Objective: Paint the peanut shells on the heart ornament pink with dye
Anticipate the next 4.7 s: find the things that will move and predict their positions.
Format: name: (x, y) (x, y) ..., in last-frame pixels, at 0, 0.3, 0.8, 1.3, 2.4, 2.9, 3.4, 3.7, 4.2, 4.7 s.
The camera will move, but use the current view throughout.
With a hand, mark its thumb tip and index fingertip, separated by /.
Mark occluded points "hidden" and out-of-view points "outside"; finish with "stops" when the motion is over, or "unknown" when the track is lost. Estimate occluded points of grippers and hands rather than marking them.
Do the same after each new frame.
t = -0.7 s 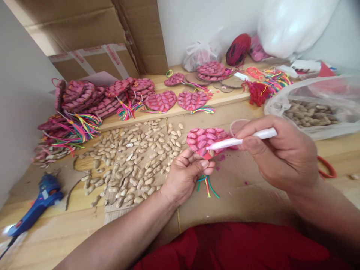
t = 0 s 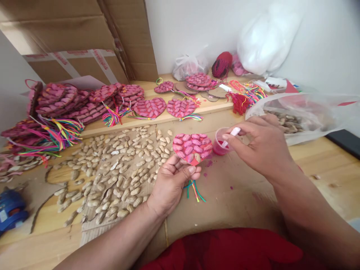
white marker pen with pink tip: (231, 137) (229, 137) (243, 134) hidden (228, 149) (227, 148) (228, 149) stops
right hand: (226, 135)/(230, 134) (226, 136)/(230, 134) (240, 129)/(243, 129) unknown

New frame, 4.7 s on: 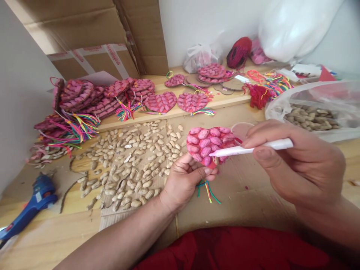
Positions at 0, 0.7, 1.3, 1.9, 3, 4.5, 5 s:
pink peanut-shell heart ornament with tassel: (209, 143) (208, 144) (207, 142) (205, 142) (203, 143) stops
white marker pen with pink tip: (251, 149) (253, 148) (251, 152) (252, 156) (246, 155) (242, 153) (244, 153)
left hand: (216, 169)/(210, 156) (214, 167)/(209, 154) (214, 167)/(210, 153) (212, 166)/(207, 153) (212, 165)/(204, 153) (207, 161)/(200, 150) (208, 162)/(202, 152)
right hand: (252, 151)/(248, 147) (250, 149)/(248, 143) (248, 154)/(245, 151) (247, 158)/(245, 155) (240, 159)/(240, 154) (238, 158)/(232, 152) (240, 157)/(231, 150)

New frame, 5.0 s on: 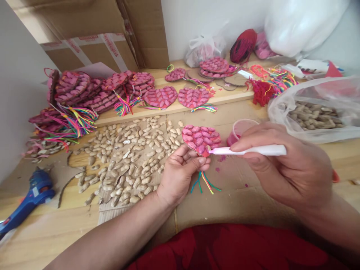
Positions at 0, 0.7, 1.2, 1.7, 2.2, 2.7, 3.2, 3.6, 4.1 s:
white marker pen with pink tip: (247, 151) (250, 147) (250, 147) (250, 144) (254, 137) (256, 138) (252, 144) (253, 139) (252, 141)
right hand: (243, 155)/(234, 148) (245, 153)/(237, 146) (246, 153)/(238, 147) (245, 146)/(240, 140) (259, 137)/(247, 134) (256, 133)/(248, 132) (249, 145)/(243, 142) (253, 141)/(246, 137) (252, 145)/(246, 138)

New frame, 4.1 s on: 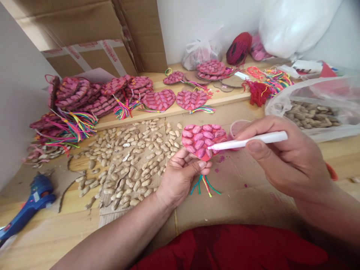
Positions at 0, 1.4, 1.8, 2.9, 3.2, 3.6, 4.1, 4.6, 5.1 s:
pink peanut-shell heart ornament with tassel: (204, 140) (202, 139) (200, 139) (197, 136) (198, 137) (198, 137) (197, 137) (199, 138) (200, 138)
white marker pen with pink tip: (247, 142) (249, 146) (248, 147) (245, 156) (246, 154) (245, 153) (245, 156) (253, 148) (248, 149)
left hand: (209, 163)/(203, 147) (207, 161)/(201, 146) (206, 161)/(200, 145) (204, 157)/(197, 144) (203, 158)/(197, 148) (204, 157)/(197, 145) (203, 158)/(197, 147) (204, 160)/(199, 145) (205, 160)/(200, 145)
right hand: (248, 146)/(241, 139) (246, 151)/(240, 145) (243, 152)/(239, 145) (237, 163)/(233, 154) (240, 159)/(237, 151) (240, 159)/(236, 150) (237, 162)/(235, 154) (245, 153)/(242, 148) (242, 154)/(239, 148)

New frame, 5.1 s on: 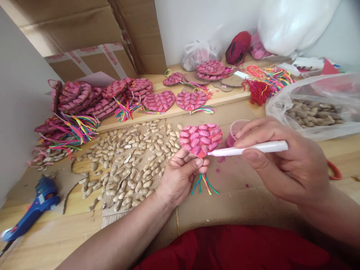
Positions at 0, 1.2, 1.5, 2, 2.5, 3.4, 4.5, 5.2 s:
left hand: (206, 161)/(201, 146) (208, 162)/(204, 152) (208, 161)/(203, 150) (207, 161)/(203, 151) (208, 161)/(204, 152) (206, 161)/(203, 151) (207, 160)/(200, 147) (207, 160)/(199, 146)
right hand: (243, 154)/(239, 148) (243, 157)/(239, 148) (245, 156)/(241, 148) (245, 155)/(241, 148) (247, 157)/(242, 149) (247, 155)/(242, 148) (243, 160)/(240, 153) (246, 162)/(244, 154)

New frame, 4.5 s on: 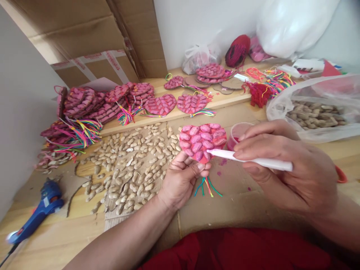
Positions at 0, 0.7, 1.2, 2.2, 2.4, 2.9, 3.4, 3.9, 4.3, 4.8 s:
white marker pen with pink tip: (250, 159) (252, 159) (258, 162) (260, 162) (253, 160) (259, 168) (250, 178) (240, 165) (263, 169) (309, 127)
right hand: (243, 165)/(239, 157) (246, 166)/(243, 159) (249, 165)/(246, 159) (249, 162)/(246, 157) (244, 162)/(242, 156) (247, 167)/(245, 165) (241, 175)/(240, 175) (235, 173)/(234, 167) (254, 168)/(249, 164) (296, 133)/(300, 119)

